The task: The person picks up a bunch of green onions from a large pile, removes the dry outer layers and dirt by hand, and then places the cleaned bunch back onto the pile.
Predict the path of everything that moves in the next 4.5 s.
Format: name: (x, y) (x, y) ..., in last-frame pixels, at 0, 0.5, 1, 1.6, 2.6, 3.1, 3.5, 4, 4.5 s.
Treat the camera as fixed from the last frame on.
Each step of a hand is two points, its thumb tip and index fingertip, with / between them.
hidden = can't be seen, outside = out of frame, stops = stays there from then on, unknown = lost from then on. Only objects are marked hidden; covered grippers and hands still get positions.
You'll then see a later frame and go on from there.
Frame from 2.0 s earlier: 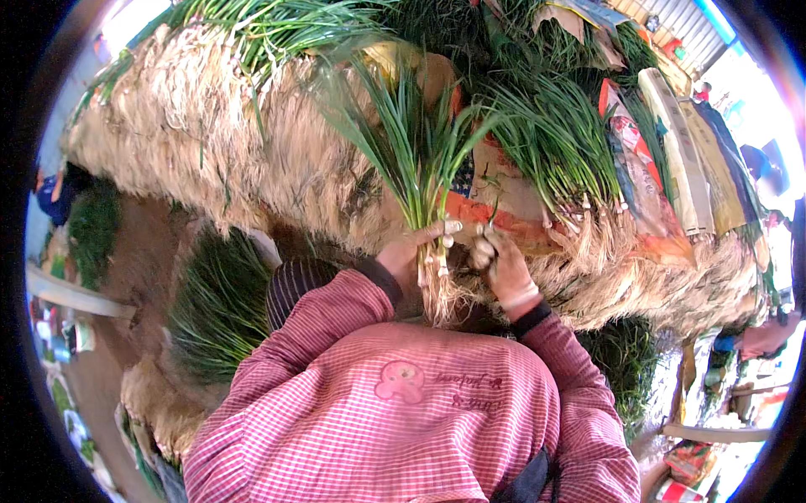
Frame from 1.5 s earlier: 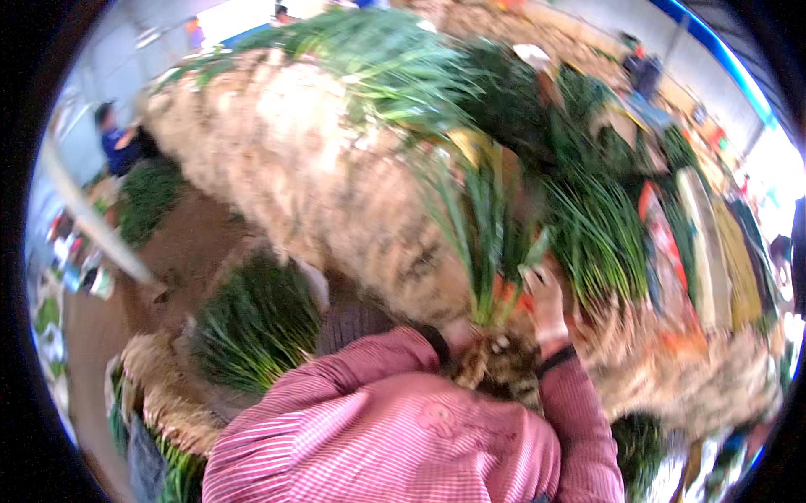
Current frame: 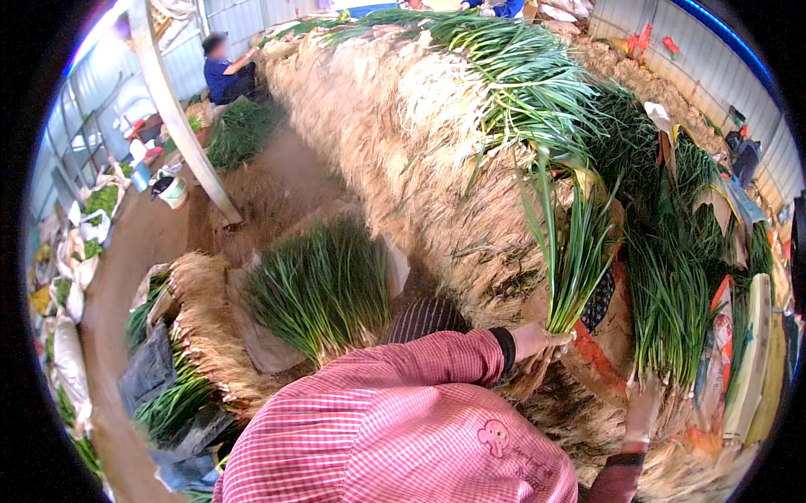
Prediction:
bunch of green onions: (567, 292) (563, 299) (559, 298) (555, 319) (554, 311) (553, 308) (556, 309) (550, 299) (553, 298)
single green onion: hidden hidden hidden (617, 333) (617, 333) (617, 333) (617, 333) (617, 333) (590, 328)
left hand: (572, 339)/(568, 344) (566, 351)/(573, 349) (562, 338)/(565, 344) (559, 361)/(559, 355) (548, 350)/(561, 350) (554, 347)/(554, 346) (559, 335)/(569, 328) (554, 323)/(556, 330) (557, 335)/(557, 335)
right hand: (626, 394)/(645, 374) (643, 345)/(644, 341) (621, 351)/(619, 342) (566, 347)/(563, 343) (554, 366)/(563, 364) (583, 358)/(584, 351) (554, 400)/(559, 392) (563, 393)/(569, 388) (562, 355)/(574, 360)

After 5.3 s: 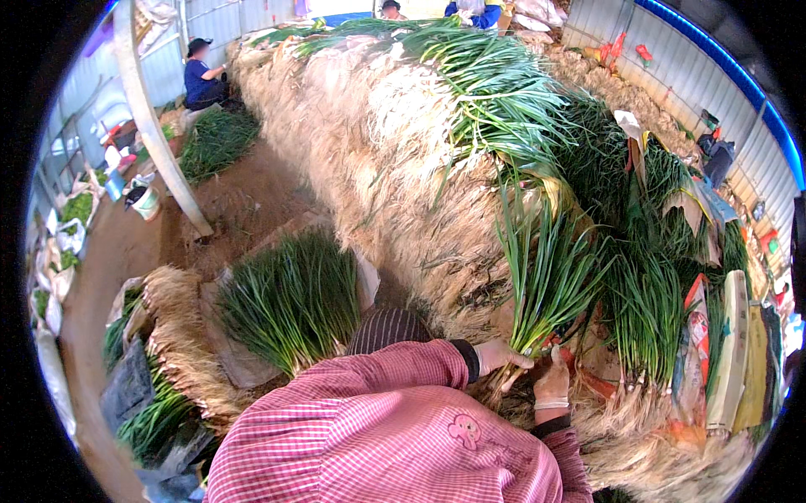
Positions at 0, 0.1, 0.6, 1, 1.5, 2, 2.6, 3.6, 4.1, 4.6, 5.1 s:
bunch of green onions: (535, 314) (528, 313) (533, 312) (520, 309) (530, 306) (523, 294) (526, 298) (526, 326) (531, 315) (532, 321) (526, 326)
left hand: (522, 367)/(525, 363) (520, 370)/(519, 369) (528, 354)/(534, 351) (527, 350)/(536, 336) (537, 343)/(545, 327) (528, 331)/(533, 313) (534, 327)/(537, 315) (536, 356)/(533, 372) (536, 342)/(538, 350) (535, 352)/(530, 363) (528, 361)/(528, 365)
right hand: (541, 359)/(550, 345) (560, 354)/(559, 342) (549, 361)/(542, 348) (523, 429)/(528, 428) (528, 422)/(527, 413) (612, 361)/(607, 353) (628, 465)/(634, 459) (589, 344)/(593, 347) (576, 405)/(576, 397) (564, 379)/(569, 376) (590, 345)/(597, 348)

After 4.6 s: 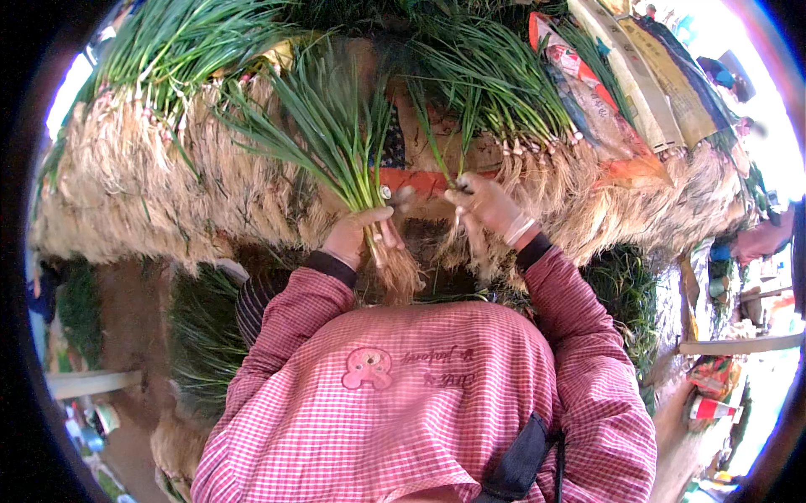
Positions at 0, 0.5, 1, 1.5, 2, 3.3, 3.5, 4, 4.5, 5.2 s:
bunch of green onions: (359, 180) (363, 188) (358, 179) (357, 185) (368, 189) (347, 183) (366, 182) (371, 184) (343, 170) (365, 185)
single green onion: hidden hidden (445, 157) (445, 172) (413, 164) hidden hidden hidden hidden hidden
single green onion: hidden hidden hidden hidden hidden hidden hidden hidden (486, 115) (480, 151)
left hand: (388, 206)/(395, 218) (394, 217)/(400, 218) (382, 208)/(394, 199) (382, 218)/(391, 221) (397, 223)/(405, 232) (379, 211)/(386, 201) (395, 211)/(399, 195) (393, 210)/(408, 208) (373, 194)/(386, 170) (394, 211)/(403, 231)
right hand: (449, 204)/(454, 195) (451, 150)/(463, 147) (463, 194)/(458, 189) (463, 180)/(459, 176) (412, 222)/(406, 207) (510, 244)/(494, 251) (473, 260)/(463, 238) (429, 242)/(424, 228) (494, 141)/(491, 135) (450, 208)/(448, 184)

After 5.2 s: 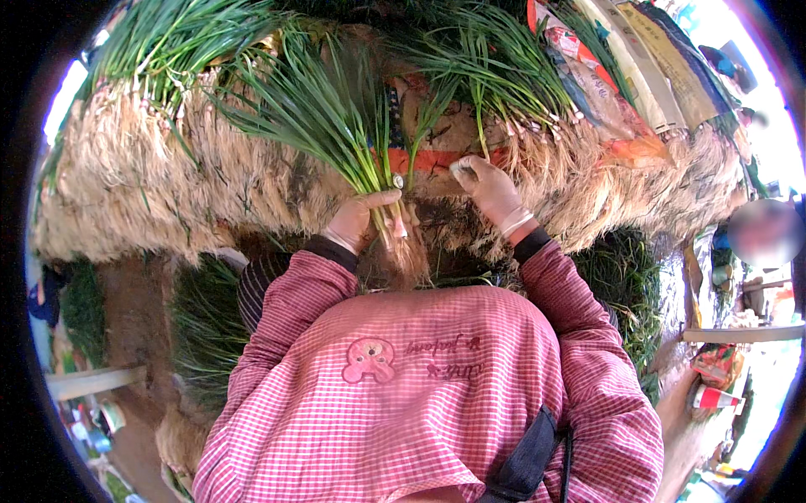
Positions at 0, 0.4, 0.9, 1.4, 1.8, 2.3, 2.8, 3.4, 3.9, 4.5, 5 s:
bunch of green onions: (364, 166) (366, 168) (367, 169) (356, 175) (354, 174) (350, 163) (368, 174) (368, 177) (280, 169) (335, 163) (325, 165)
single green onion: (481, 126) (481, 126) (481, 126) (481, 126) (481, 126) (483, 121) (413, 148) hidden hidden hidden hidden
left hand: (394, 191)/(404, 211) (394, 195)/(403, 210) (398, 194)/(410, 213) (377, 197)/(393, 191) (377, 197)/(402, 189) (370, 193)/(384, 171) (392, 200)/(402, 209) (378, 204)/(392, 201) (310, 197)/(317, 171) (353, 190)/(368, 165) (346, 192)/(369, 170)
right hand: (451, 189)/(448, 165) (415, 206)/(415, 193) (425, 142)/(424, 137) (406, 142)/(386, 144) (410, 223)/(400, 216) (489, 165)/(491, 165) (412, 193)/(408, 171) (406, 160)/(401, 153) (541, 133)/(539, 117) (547, 111)/(554, 98) (537, 91)/(536, 91)

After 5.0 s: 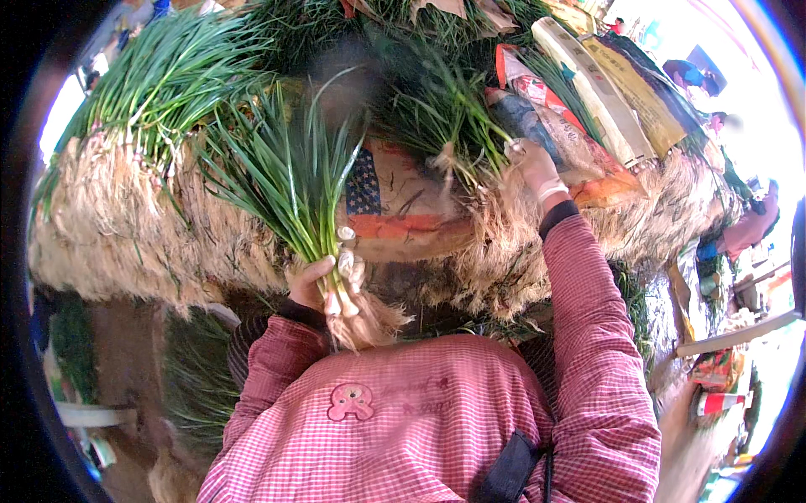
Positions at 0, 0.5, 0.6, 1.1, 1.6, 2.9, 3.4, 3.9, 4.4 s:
bunch of green onions: (312, 233) (346, 229) (346, 235) (320, 238) (285, 236) (279, 238) (270, 243) (285, 241) (296, 242)
left hand: (332, 259)/(353, 236) (370, 251)/(385, 238) (371, 260)/(383, 251) (344, 267)/(352, 253) (284, 272)/(308, 255) (272, 269)/(290, 250) (260, 276)/(291, 239) (283, 275)/(306, 246) (294, 278)/(314, 253)
right hand: (512, 144)/(512, 144) (396, 285)/(399, 275) (402, 258)/(396, 249) (402, 233)/(390, 231) (389, 185)/(393, 165) (373, 263)/(357, 242) (339, 181)/(325, 186) (366, 198)/(355, 198) (422, 167)/(411, 167)

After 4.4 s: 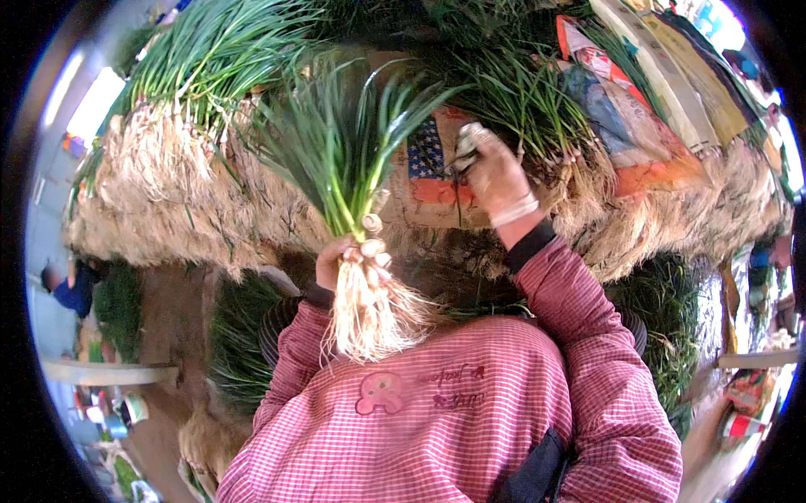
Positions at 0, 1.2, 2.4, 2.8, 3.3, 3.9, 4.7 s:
bunch of green onions: (349, 207) (357, 231) (316, 223) (356, 223) (399, 244) (451, 222) (334, 200)
left hand: (346, 244)/(367, 219) (351, 258)/(370, 238) (285, 260)/(319, 235) (318, 261)/(350, 248) (411, 251)/(434, 233) (476, 227)/(494, 210) (351, 185)/(372, 144)
right hand: (480, 133)/(469, 133) (389, 165)/(391, 173) (385, 216)/(386, 201) (366, 240)/(354, 228) (482, 285)/(477, 275) (507, 273)/(516, 260) (568, 234)/(551, 207)

